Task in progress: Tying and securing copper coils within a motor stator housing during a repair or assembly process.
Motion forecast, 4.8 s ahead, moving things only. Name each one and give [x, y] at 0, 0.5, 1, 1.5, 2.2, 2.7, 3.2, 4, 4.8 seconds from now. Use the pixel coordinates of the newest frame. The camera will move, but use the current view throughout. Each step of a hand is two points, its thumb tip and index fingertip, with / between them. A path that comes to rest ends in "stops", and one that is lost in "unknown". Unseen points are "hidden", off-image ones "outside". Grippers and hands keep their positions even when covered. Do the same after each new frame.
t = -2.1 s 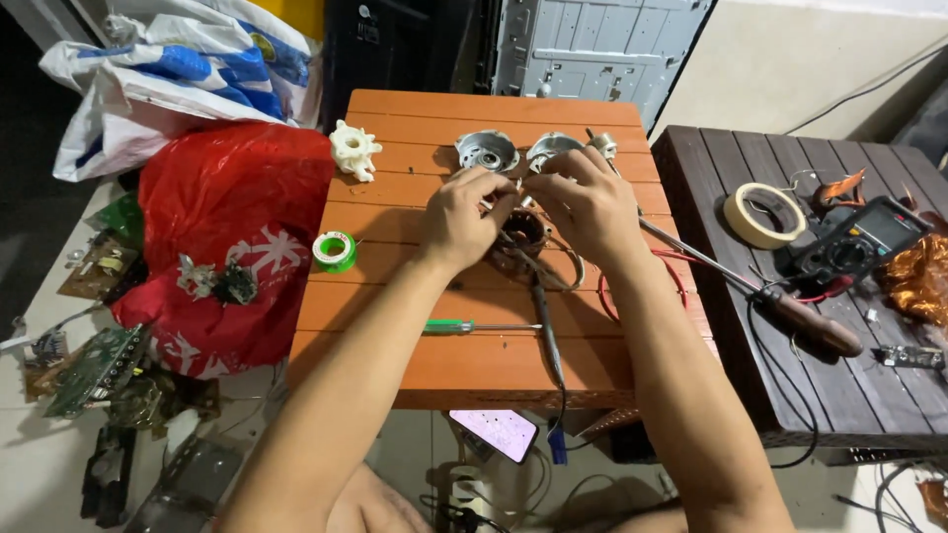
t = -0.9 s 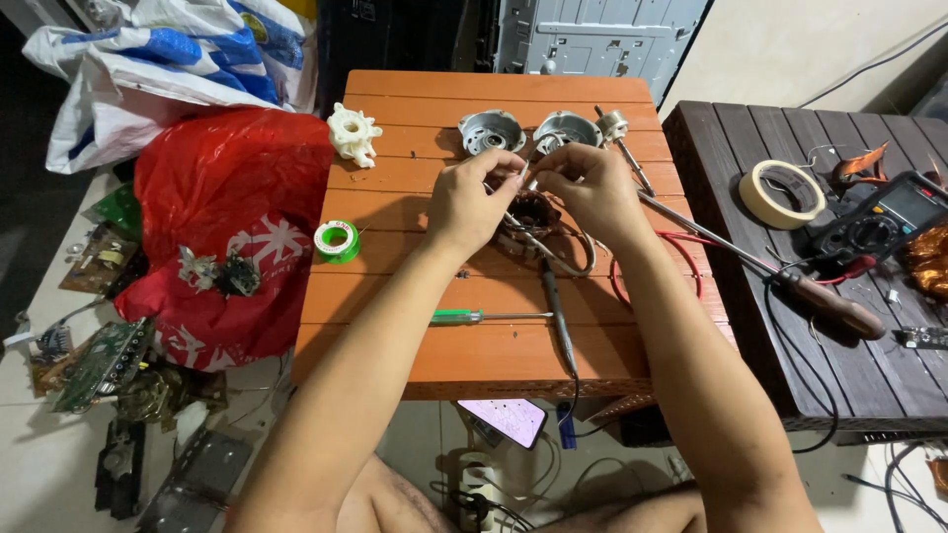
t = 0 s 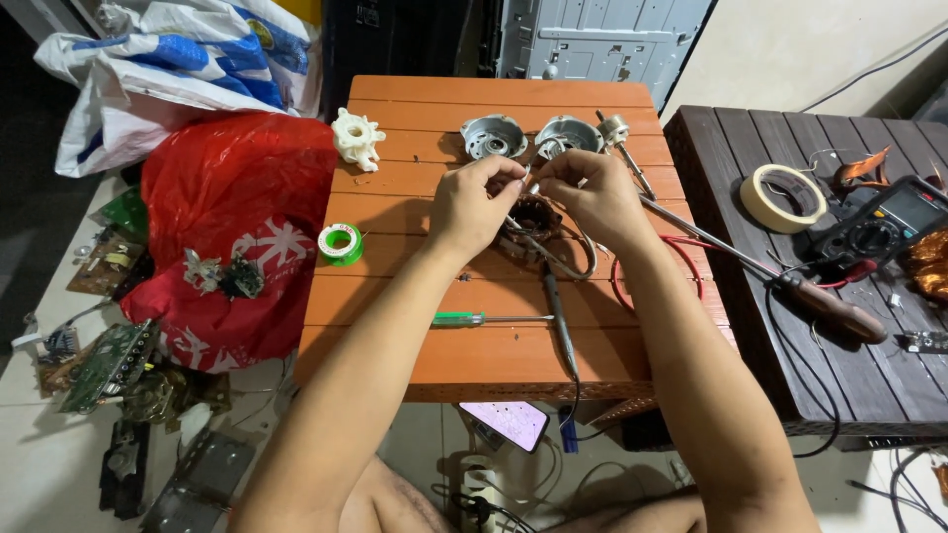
right hand: [541, 190]/[540, 183] [540, 190]/[540, 185] [548, 200]/[553, 193] [546, 198]/[550, 188] [547, 199]/[557, 195] [545, 197]/[555, 192] [546, 199]/[555, 195] stops

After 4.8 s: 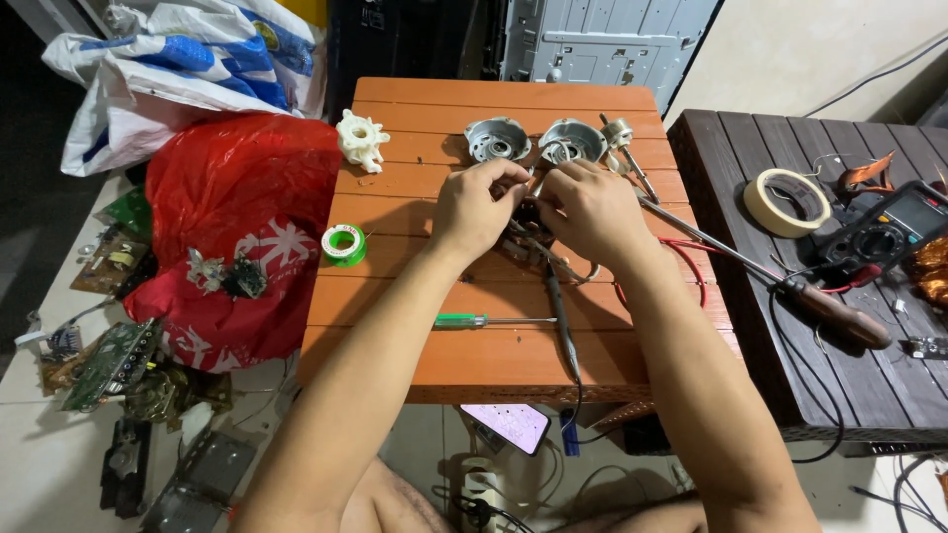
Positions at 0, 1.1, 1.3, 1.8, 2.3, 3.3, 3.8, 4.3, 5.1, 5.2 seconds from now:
right hand: [541, 201]/[559, 201] [540, 188]/[539, 188] [547, 179]/[548, 178] [559, 161]/[562, 153] [550, 193]/[547, 188] [569, 200]/[555, 197] [577, 200]/[560, 195] [580, 196]/[563, 192] [578, 181]/[567, 178] [572, 179]/[564, 176]

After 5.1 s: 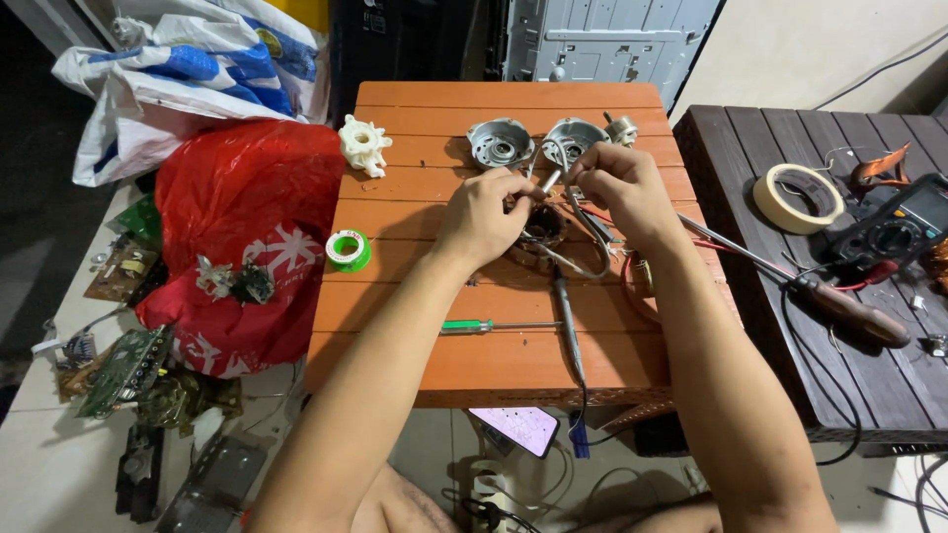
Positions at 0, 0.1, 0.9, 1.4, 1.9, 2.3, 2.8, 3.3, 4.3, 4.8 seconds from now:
right hand: [582, 180]/[571, 178] [575, 178]/[568, 176] [550, 193]/[555, 189] [573, 194]/[577, 189] [564, 191]/[559, 184] [562, 203]/[562, 192] stops

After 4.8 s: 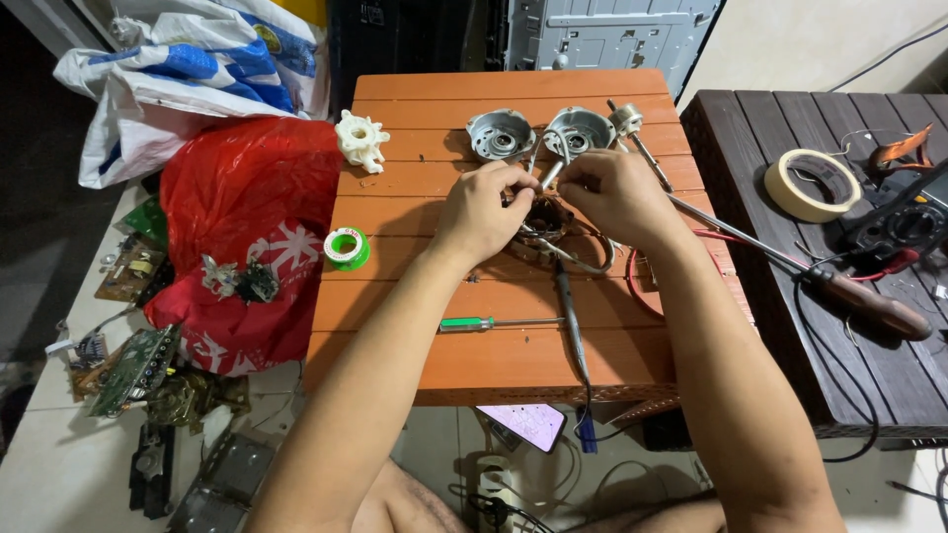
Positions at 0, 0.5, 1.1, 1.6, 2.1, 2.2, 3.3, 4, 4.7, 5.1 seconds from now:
right hand: [566, 198]/[566, 190] [567, 198]/[565, 191] [567, 199]/[566, 193] [565, 195]/[565, 189] [561, 194]/[562, 189] [559, 193]/[561, 187] [558, 194]/[560, 191] [555, 193]/[559, 187] [570, 180]/[558, 180] [549, 180]/[545, 188]

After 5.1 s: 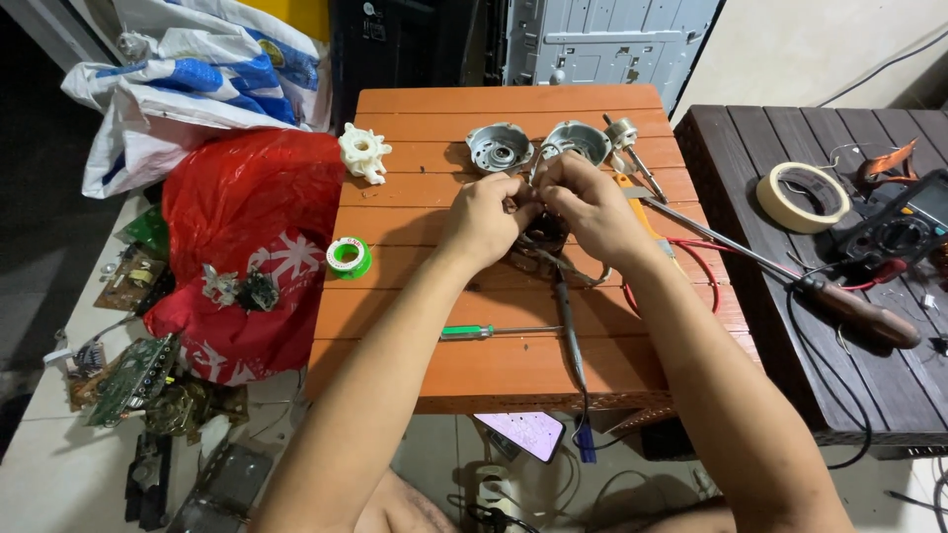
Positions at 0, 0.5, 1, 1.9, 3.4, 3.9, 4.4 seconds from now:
motor stator with copper coils and lead wires: [541, 237] [541, 239] [523, 226] [538, 239] stops
left hand: [539, 203]/[530, 208] [539, 204]/[534, 205] [507, 201]/[508, 197] [542, 205]/[541, 207] unknown
right hand: [546, 191]/[542, 198] [554, 201]/[548, 201] [643, 158]/[638, 165] [605, 164]/[604, 151] [617, 144]/[612, 142] [614, 150]/[609, 147] [617, 156]/[618, 150]

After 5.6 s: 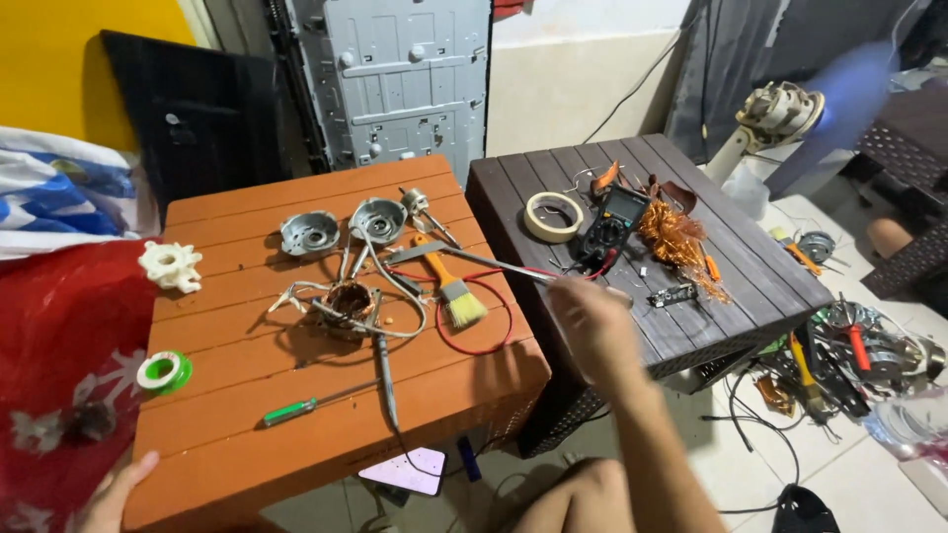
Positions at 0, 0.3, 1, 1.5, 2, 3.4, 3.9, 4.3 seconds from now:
tangled bundle of copper wire: [673, 234] [660, 219] [709, 112] [507, 159] [480, 229] [459, 262] [456, 283] [467, 298]
left hand: [150, 474]/[151, 453] [64, 472]/[52, 443] [341, 364]/[327, 311] [519, 141]/[471, 127] [491, 183]/[490, 176] [465, 203]/[477, 195] [476, 221]/[482, 211] [471, 224]/[478, 216]
right hand: [557, 299]/[552, 280] [647, 225]/[674, 195] [702, 41]/[715, 21] [501, 153]/[502, 100] [497, 105]/[482, 107] [454, 96]/[438, 99] [490, 90]/[473, 88] [659, 34]/[638, 27]

